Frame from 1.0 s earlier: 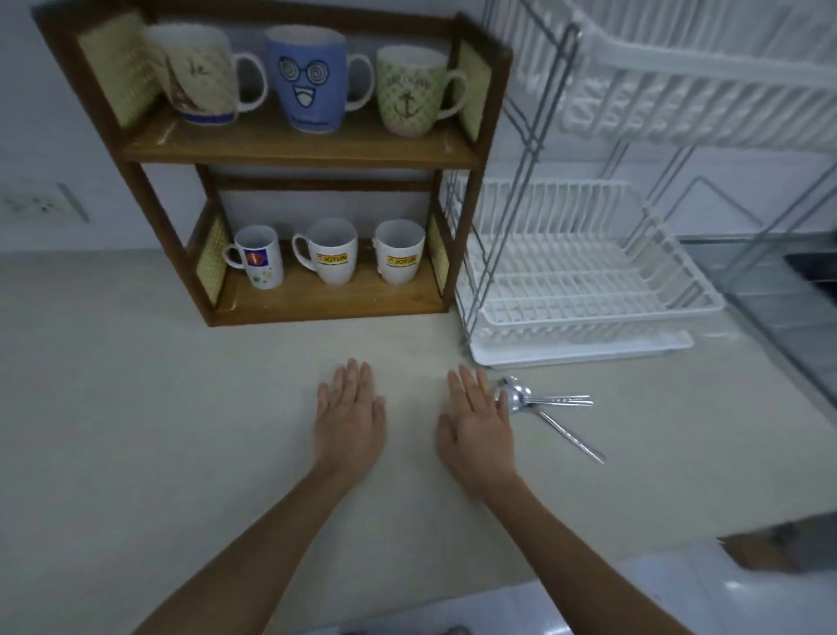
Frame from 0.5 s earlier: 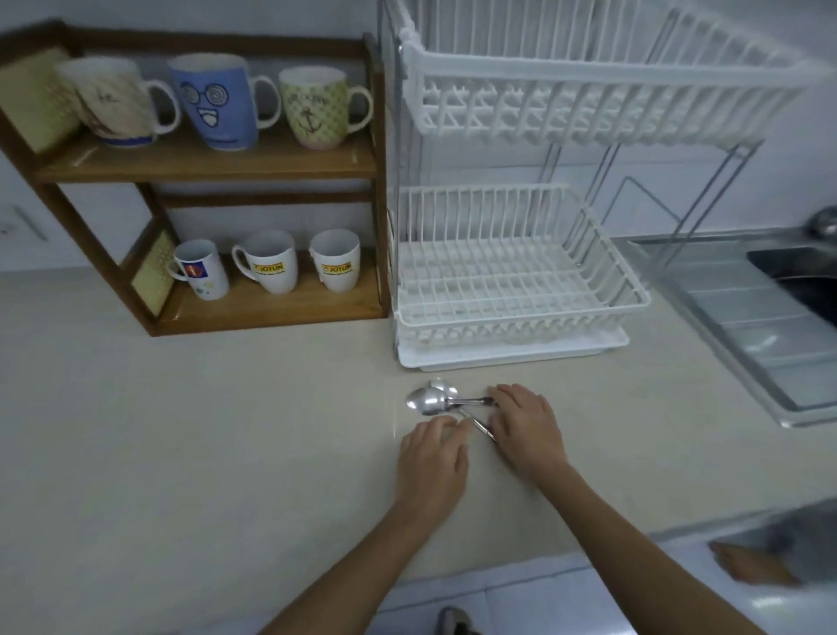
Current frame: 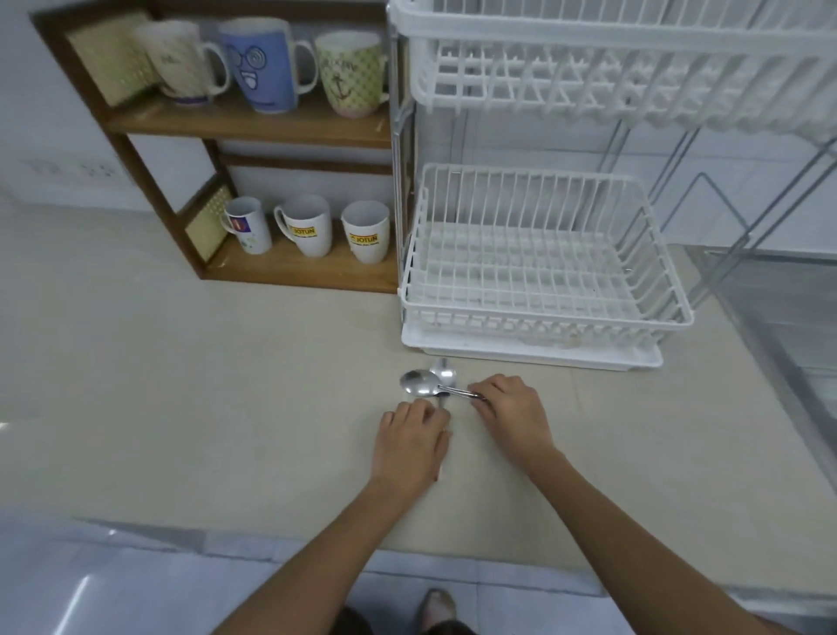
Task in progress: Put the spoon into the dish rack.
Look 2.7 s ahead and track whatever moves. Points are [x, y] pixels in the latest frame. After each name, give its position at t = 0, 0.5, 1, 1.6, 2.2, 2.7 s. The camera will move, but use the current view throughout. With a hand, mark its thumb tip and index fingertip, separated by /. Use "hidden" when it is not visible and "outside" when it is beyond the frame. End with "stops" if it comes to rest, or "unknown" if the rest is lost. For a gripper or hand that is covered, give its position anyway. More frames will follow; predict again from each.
metal spoon: [441, 403] [437, 408] [450, 305] [469, 257] [481, 273] [482, 273]
metal spoon: [454, 390] [454, 378] [548, 238] [513, 253] [509, 262] [507, 261]
left hand: [443, 441]/[439, 436] [434, 424]/[433, 424] [456, 312]/[457, 315] [476, 263]/[477, 259] [485, 278]/[473, 271] [484, 272]/[481, 263]
right hand: [477, 402]/[476, 393] [474, 394]/[465, 387] [550, 256]/[538, 259] [510, 262]/[509, 257] stops

